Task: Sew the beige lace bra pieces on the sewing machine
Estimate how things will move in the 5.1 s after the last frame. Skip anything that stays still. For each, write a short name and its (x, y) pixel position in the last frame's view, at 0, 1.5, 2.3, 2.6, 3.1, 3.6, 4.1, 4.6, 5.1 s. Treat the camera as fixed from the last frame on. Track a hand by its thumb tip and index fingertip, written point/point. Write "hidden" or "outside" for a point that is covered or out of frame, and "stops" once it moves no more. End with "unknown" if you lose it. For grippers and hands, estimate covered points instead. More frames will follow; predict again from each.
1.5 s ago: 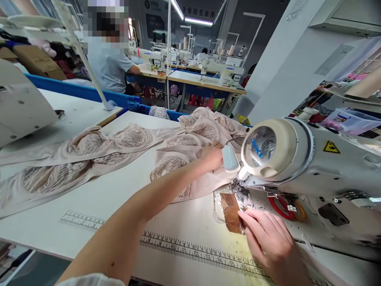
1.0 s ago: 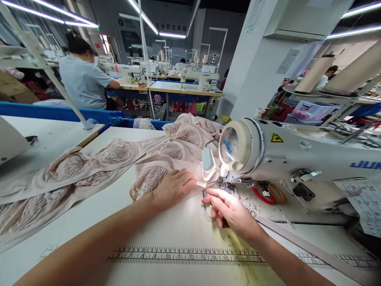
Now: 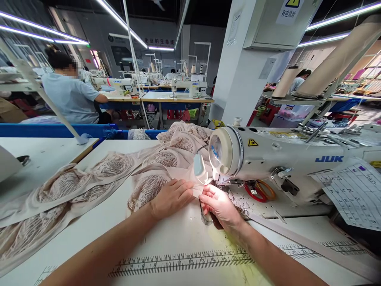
left hand: (191, 194)/(190, 196) (193, 194)/(198, 192) (188, 182)/(194, 175) (192, 172)/(192, 170) (202, 185)/(200, 189) (207, 192)/(214, 190) (203, 192)/(210, 190) (205, 182)/(206, 186) (204, 183)/(204, 185)
right hand: (197, 196)/(200, 195) (197, 191)/(200, 195) (195, 224)/(189, 228) (194, 222)/(188, 225) (195, 223)/(189, 226) (192, 227)/(188, 229) stops

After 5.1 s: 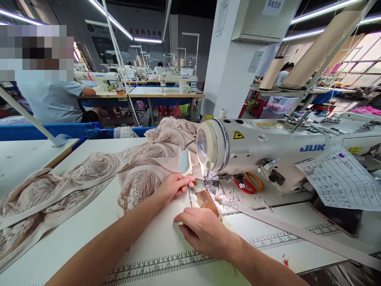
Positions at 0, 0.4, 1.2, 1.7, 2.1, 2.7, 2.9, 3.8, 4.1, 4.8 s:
small beige fabric tab: hidden hidden hidden (206, 206) (201, 203) (200, 191) hidden hidden hidden hidden
left hand: (193, 179)/(194, 181) (199, 185)/(197, 189) (196, 191)/(199, 194) (202, 207)/(205, 200) (202, 208)/(198, 211) (198, 191)/(197, 195) (198, 179)/(198, 183) (199, 179)/(199, 184) (198, 178)/(198, 182) (201, 179)/(200, 183)

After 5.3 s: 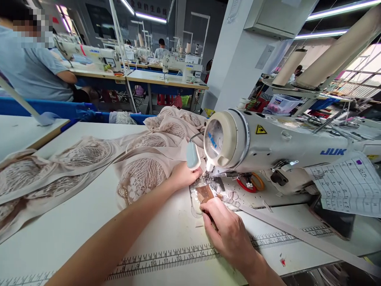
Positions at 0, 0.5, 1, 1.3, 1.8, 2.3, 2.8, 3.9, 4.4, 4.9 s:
left hand: (199, 173)/(200, 176) (204, 175)/(202, 177) (202, 173)/(202, 176) (201, 175)/(203, 177) (203, 174)/(202, 178) (201, 176)/(201, 179) (203, 178)/(204, 184) (200, 175)/(199, 179) (200, 174)/(196, 177) (198, 174)/(193, 176)

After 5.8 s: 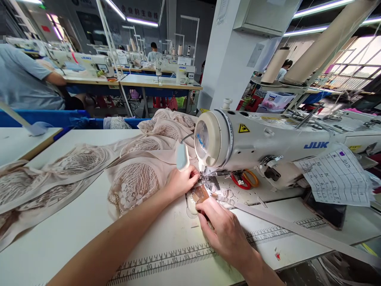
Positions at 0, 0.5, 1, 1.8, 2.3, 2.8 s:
left hand: (196, 175)/(195, 178) (198, 178)/(196, 181) (192, 177)/(194, 179) (194, 174)/(194, 177) (192, 172)/(195, 169) (192, 170)/(193, 167)
right hand: (205, 213)/(198, 215) (206, 213)/(197, 214) (206, 213)/(197, 214) (204, 213)/(197, 215) (257, 184)/(253, 181) (243, 180)/(245, 182)

